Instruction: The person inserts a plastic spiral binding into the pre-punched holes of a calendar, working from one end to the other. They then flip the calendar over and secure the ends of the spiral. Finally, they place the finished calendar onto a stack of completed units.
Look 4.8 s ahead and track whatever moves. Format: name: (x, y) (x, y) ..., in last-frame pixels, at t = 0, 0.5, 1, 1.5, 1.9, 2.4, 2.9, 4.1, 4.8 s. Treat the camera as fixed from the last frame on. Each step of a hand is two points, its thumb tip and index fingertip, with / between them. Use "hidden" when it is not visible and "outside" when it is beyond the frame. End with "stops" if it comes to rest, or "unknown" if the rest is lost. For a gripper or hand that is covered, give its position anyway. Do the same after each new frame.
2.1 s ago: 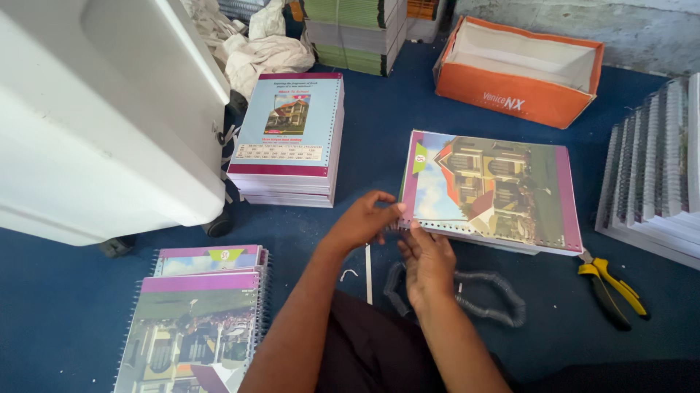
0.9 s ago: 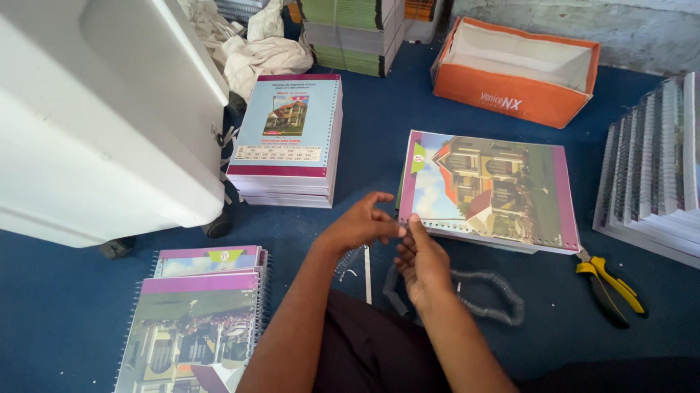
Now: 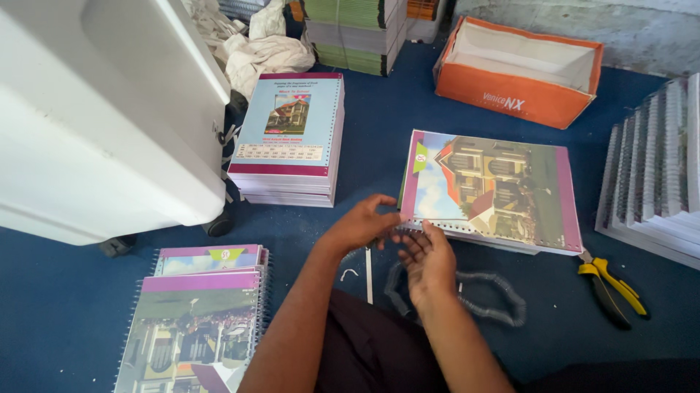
left hand: (404, 218)/(395, 203) (402, 234)/(394, 198) (406, 235)/(393, 192) (409, 235)/(396, 194) (402, 219)/(387, 204) (399, 215)/(389, 202) (403, 230)/(390, 199) (398, 239)/(389, 192) (406, 229)/(388, 195)

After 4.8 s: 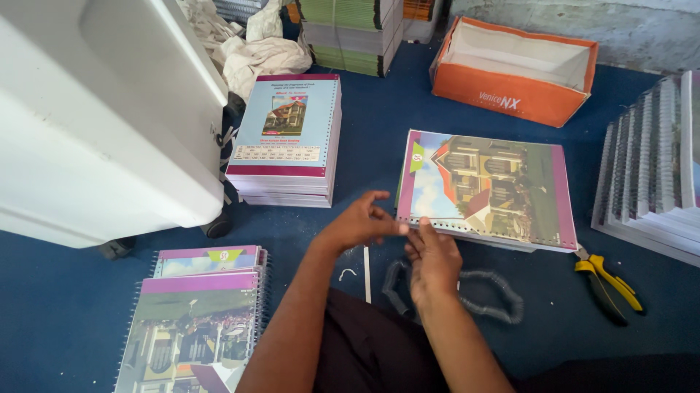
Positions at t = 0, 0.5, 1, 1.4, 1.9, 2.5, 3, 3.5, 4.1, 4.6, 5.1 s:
left hand: (403, 229)/(385, 196) (401, 226)/(385, 201) (399, 219)/(390, 204) (398, 218)/(387, 199) (398, 234)/(391, 196) (399, 238)/(388, 198) (397, 226)/(389, 205) (396, 235)/(387, 196) (397, 232)/(383, 196) (397, 239)/(390, 201) (394, 213)/(378, 199)
right hand: (426, 221)/(425, 222) (420, 228)/(422, 222) (420, 225)/(419, 222) (439, 223)/(423, 223) (440, 216)/(422, 234) (443, 221)/(428, 227) (436, 220)/(425, 222) (437, 217)/(426, 227) (439, 213)/(424, 231) (424, 218)/(420, 228) (423, 224)/(415, 228)

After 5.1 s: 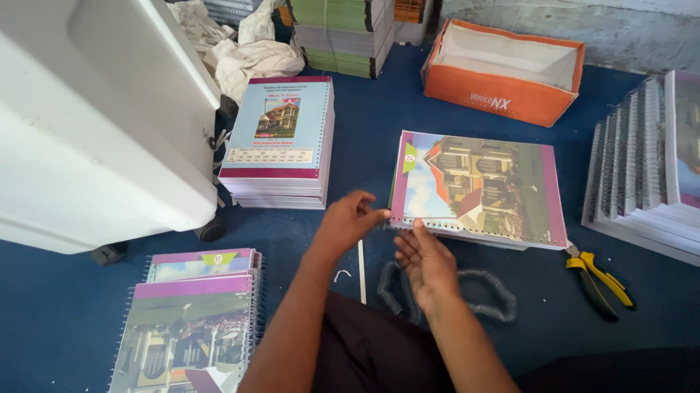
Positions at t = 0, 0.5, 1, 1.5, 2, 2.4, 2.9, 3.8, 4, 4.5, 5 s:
left hand: (390, 213)/(373, 200) (403, 236)/(398, 250) (402, 223)/(407, 222) (402, 221)/(394, 216) (402, 209)/(403, 224) (401, 220)/(389, 223) (398, 223)/(383, 221) (401, 213)/(397, 227) (402, 214)/(396, 228) (398, 223)/(388, 221) (401, 207)/(398, 221)
right hand: (418, 224)/(410, 228) (434, 235)/(434, 236) (438, 229)/(437, 234) (443, 222)/(429, 234) (435, 230)/(444, 222) (434, 224)/(435, 225) (436, 218)/(433, 229) (443, 236)/(440, 238) (446, 230)/(443, 233) (448, 223)/(434, 234) (441, 227)/(446, 220)

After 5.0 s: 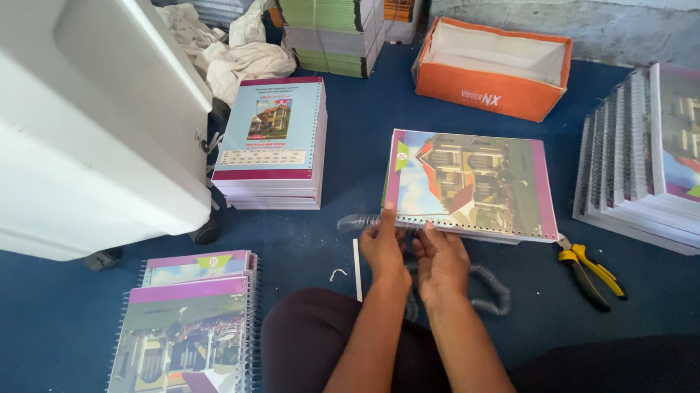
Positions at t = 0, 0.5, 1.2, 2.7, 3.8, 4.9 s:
right hand: (430, 225)/(436, 218) (422, 227)/(431, 219) (424, 223)/(420, 228) (445, 220)/(433, 229) (437, 219)/(432, 217) (438, 226)/(434, 227)

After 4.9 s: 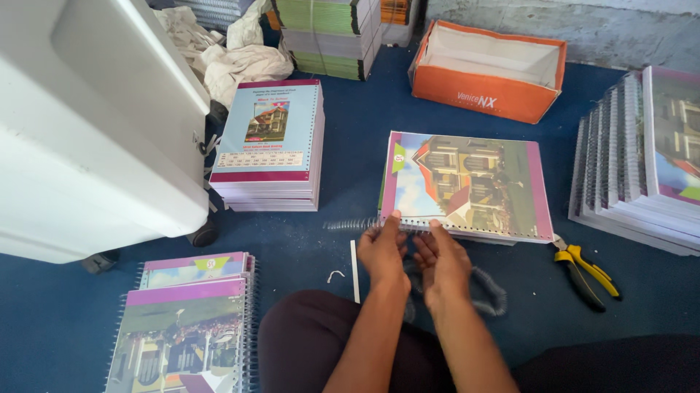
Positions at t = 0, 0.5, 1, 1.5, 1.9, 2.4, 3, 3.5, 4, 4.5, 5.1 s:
right hand: (436, 226)/(432, 228) (442, 227)/(439, 229) (449, 219)/(431, 235) (436, 220)/(434, 227) (425, 230)/(426, 223) (424, 230)/(429, 221) (438, 228)/(435, 230) (449, 228)/(445, 232) (452, 220)/(437, 237) (454, 219)/(437, 234) (438, 218)/(432, 231)

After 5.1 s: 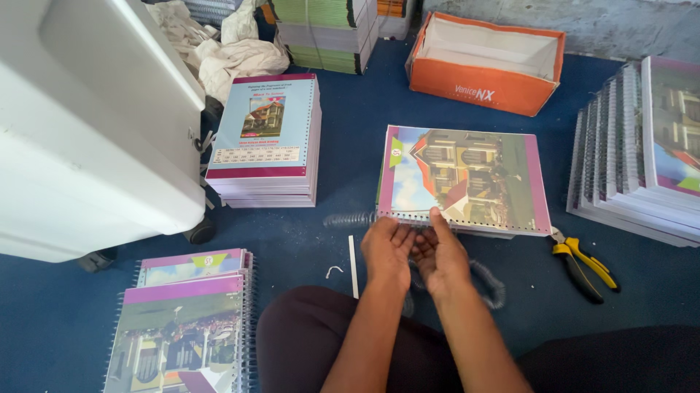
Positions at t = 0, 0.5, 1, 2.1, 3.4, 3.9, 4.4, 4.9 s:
right hand: (436, 210)/(429, 223) (430, 222)/(435, 222) (448, 228)/(447, 227) (458, 214)/(446, 218) (435, 219)/(431, 214) (434, 212)/(425, 218) (444, 216)/(436, 219) (464, 220)/(445, 220)

